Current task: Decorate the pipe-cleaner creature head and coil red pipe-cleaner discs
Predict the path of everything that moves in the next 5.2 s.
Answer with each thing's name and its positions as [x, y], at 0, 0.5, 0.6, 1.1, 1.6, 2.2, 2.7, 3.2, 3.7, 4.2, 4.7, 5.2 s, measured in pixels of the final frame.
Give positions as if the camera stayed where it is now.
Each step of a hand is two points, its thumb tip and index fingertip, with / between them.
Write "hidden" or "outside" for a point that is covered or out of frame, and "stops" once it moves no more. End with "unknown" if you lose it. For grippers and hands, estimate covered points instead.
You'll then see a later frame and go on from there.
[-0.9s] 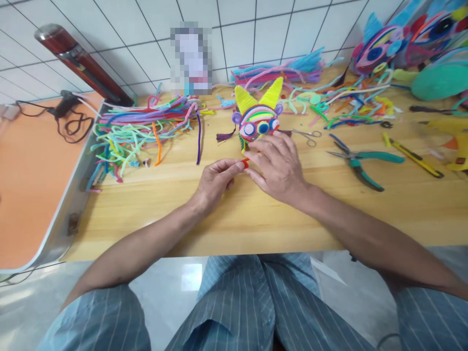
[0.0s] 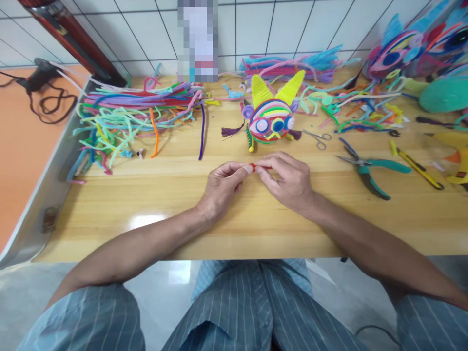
red pipe-cleaner coil: [253, 168] [254, 167] [254, 168] [254, 170] [252, 170] [259, 179] [259, 178] [258, 180] [260, 182] [260, 183] [259, 181] [258, 178]
green-handled pliers: [366, 169] [366, 169] [366, 169] [366, 169] [366, 169] [370, 168] [376, 193] [288, 191] [275, 188] [274, 187] [302, 184] [393, 172]
red pipe-cleaner offcut: hidden hidden hidden hidden hidden hidden hidden hidden hidden hidden [287, 168] [358, 161]
left hand: [255, 168]/[249, 171] [256, 165]/[251, 173] [258, 168]/[251, 174] [259, 171]/[250, 173] [255, 169]/[250, 172] [258, 181]/[256, 183] [257, 180]/[255, 183] [258, 180]/[257, 185] [256, 184]/[259, 186] [258, 182]/[258, 185] [259, 180]/[258, 183] [259, 180]/[255, 181]
right hand: [259, 167]/[252, 169] [261, 164]/[256, 168] [260, 165]/[255, 170] [259, 168]/[254, 171] [261, 165]/[256, 162] [359, 176]/[376, 157] [367, 202]/[377, 174] [289, 197]/[284, 183] [279, 194]/[275, 184] [276, 193]/[280, 192] [304, 190]/[300, 183] [386, 178]/[395, 168]

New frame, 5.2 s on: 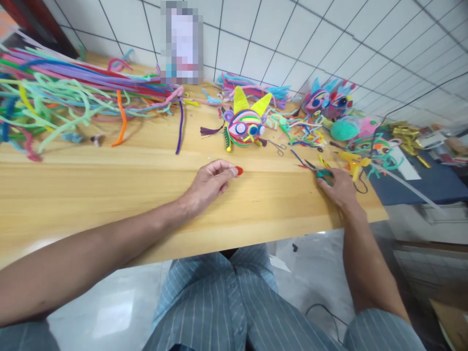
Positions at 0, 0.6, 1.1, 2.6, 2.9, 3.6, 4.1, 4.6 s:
right hand: [318, 178]/[322, 172] [239, 170]/[243, 168] [241, 171]/[243, 169] [240, 178]/[240, 173] [240, 174]/[242, 168] [239, 175]/[242, 170] stops

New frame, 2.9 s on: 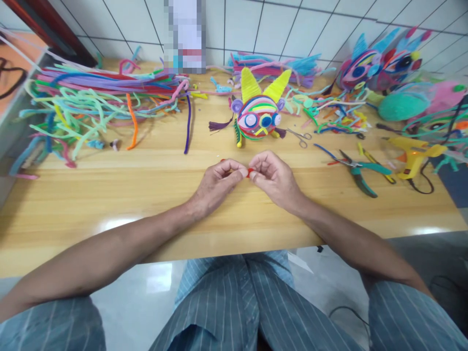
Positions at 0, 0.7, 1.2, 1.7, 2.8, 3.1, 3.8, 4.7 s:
red pipe-cleaner coil: [250, 172] [250, 173] [250, 169] [248, 170] [250, 169] [250, 167] [246, 171] [258, 162]
left hand: [250, 170]/[244, 175] [252, 174]/[249, 174] [250, 175]/[252, 175] [251, 174]/[250, 175] [215, 143]/[217, 148] [223, 167]/[221, 164] [235, 172]/[237, 172] [254, 163]/[249, 165]
right hand: [249, 176]/[252, 168] [249, 175]/[253, 169] [247, 174]/[252, 168] [248, 176]/[251, 171] [254, 171]/[251, 171] [257, 168]/[252, 168] [250, 173]/[249, 171] [254, 164]/[251, 160]

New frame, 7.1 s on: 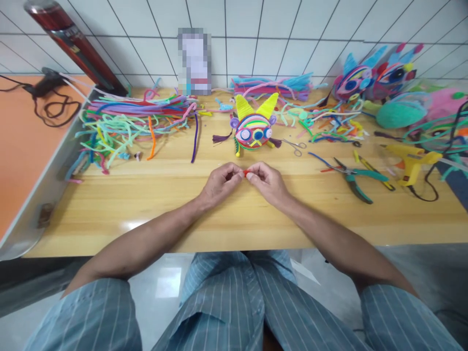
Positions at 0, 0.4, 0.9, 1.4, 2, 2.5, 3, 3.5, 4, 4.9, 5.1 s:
red pipe-cleaner coil: [246, 174] [247, 174] [248, 175] [257, 181] stops
left hand: [243, 173]/[241, 178] [243, 174]/[242, 181] [242, 174]/[239, 182] [241, 174]/[230, 190] [142, 120]/[173, 114] [144, 90]/[158, 69] [160, 88]/[167, 35] [228, 114]/[214, 101] [192, 69]/[198, 62] [186, 116]/[187, 103] [186, 117]/[187, 105]
right hand: [247, 174]/[248, 174] [247, 176]/[248, 178] [251, 173]/[246, 175] [284, 143]/[280, 152] [273, 150]/[270, 156] [272, 153]/[269, 158] [271, 154]/[268, 158] [269, 155]/[267, 159] stops

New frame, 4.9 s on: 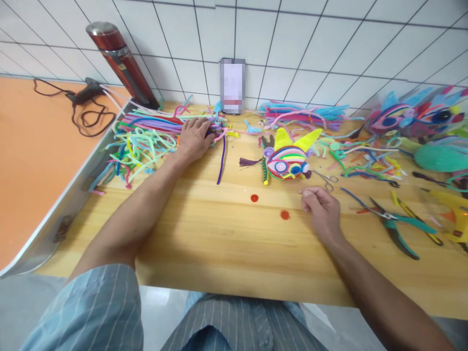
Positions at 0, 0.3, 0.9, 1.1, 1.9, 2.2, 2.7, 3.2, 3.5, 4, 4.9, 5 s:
left hand: [214, 136]/[216, 123] [213, 137]/[215, 125] [220, 120]/[220, 105] [279, 175]/[288, 170] [264, 216]/[260, 221] [270, 220]/[270, 221] [300, 221]/[285, 220] [289, 214]/[282, 222] [289, 224]/[291, 217] [292, 218]/[281, 222] [286, 218]/[278, 223] [287, 216]/[279, 220]
right hand: [302, 192]/[299, 195] [302, 192]/[297, 196] [305, 192]/[298, 197] [281, 212]/[276, 212] [317, 224]/[315, 230] [285, 214]/[283, 210] [295, 217]/[292, 215] [289, 217]/[288, 214] [292, 216]/[292, 209] [289, 222]/[286, 215] [284, 222]/[282, 220] [284, 221]/[282, 216]

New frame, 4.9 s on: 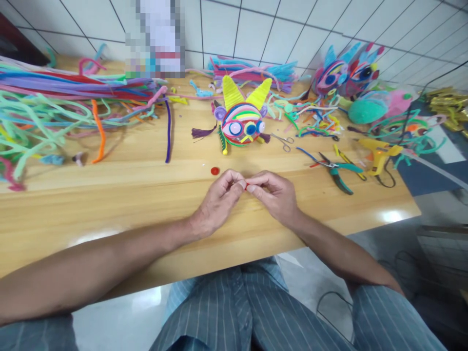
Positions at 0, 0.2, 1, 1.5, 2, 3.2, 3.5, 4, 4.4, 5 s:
left hand: [247, 182]/[241, 189] [247, 179]/[241, 186] [249, 180]/[244, 183] [250, 185]/[247, 190] [250, 186]/[246, 190] [252, 186]/[246, 190] [251, 188]/[246, 192] [253, 188]/[245, 193] [253, 192]/[245, 197] [259, 192]/[251, 191]
right hand: [245, 186]/[244, 186] [245, 186]/[244, 182] [246, 186]/[252, 176] [252, 184]/[253, 177] [252, 185]/[249, 182] [248, 186]/[249, 184] [250, 188]/[250, 187] [250, 188]/[248, 186] [251, 192]/[249, 191] [252, 185]/[253, 184]

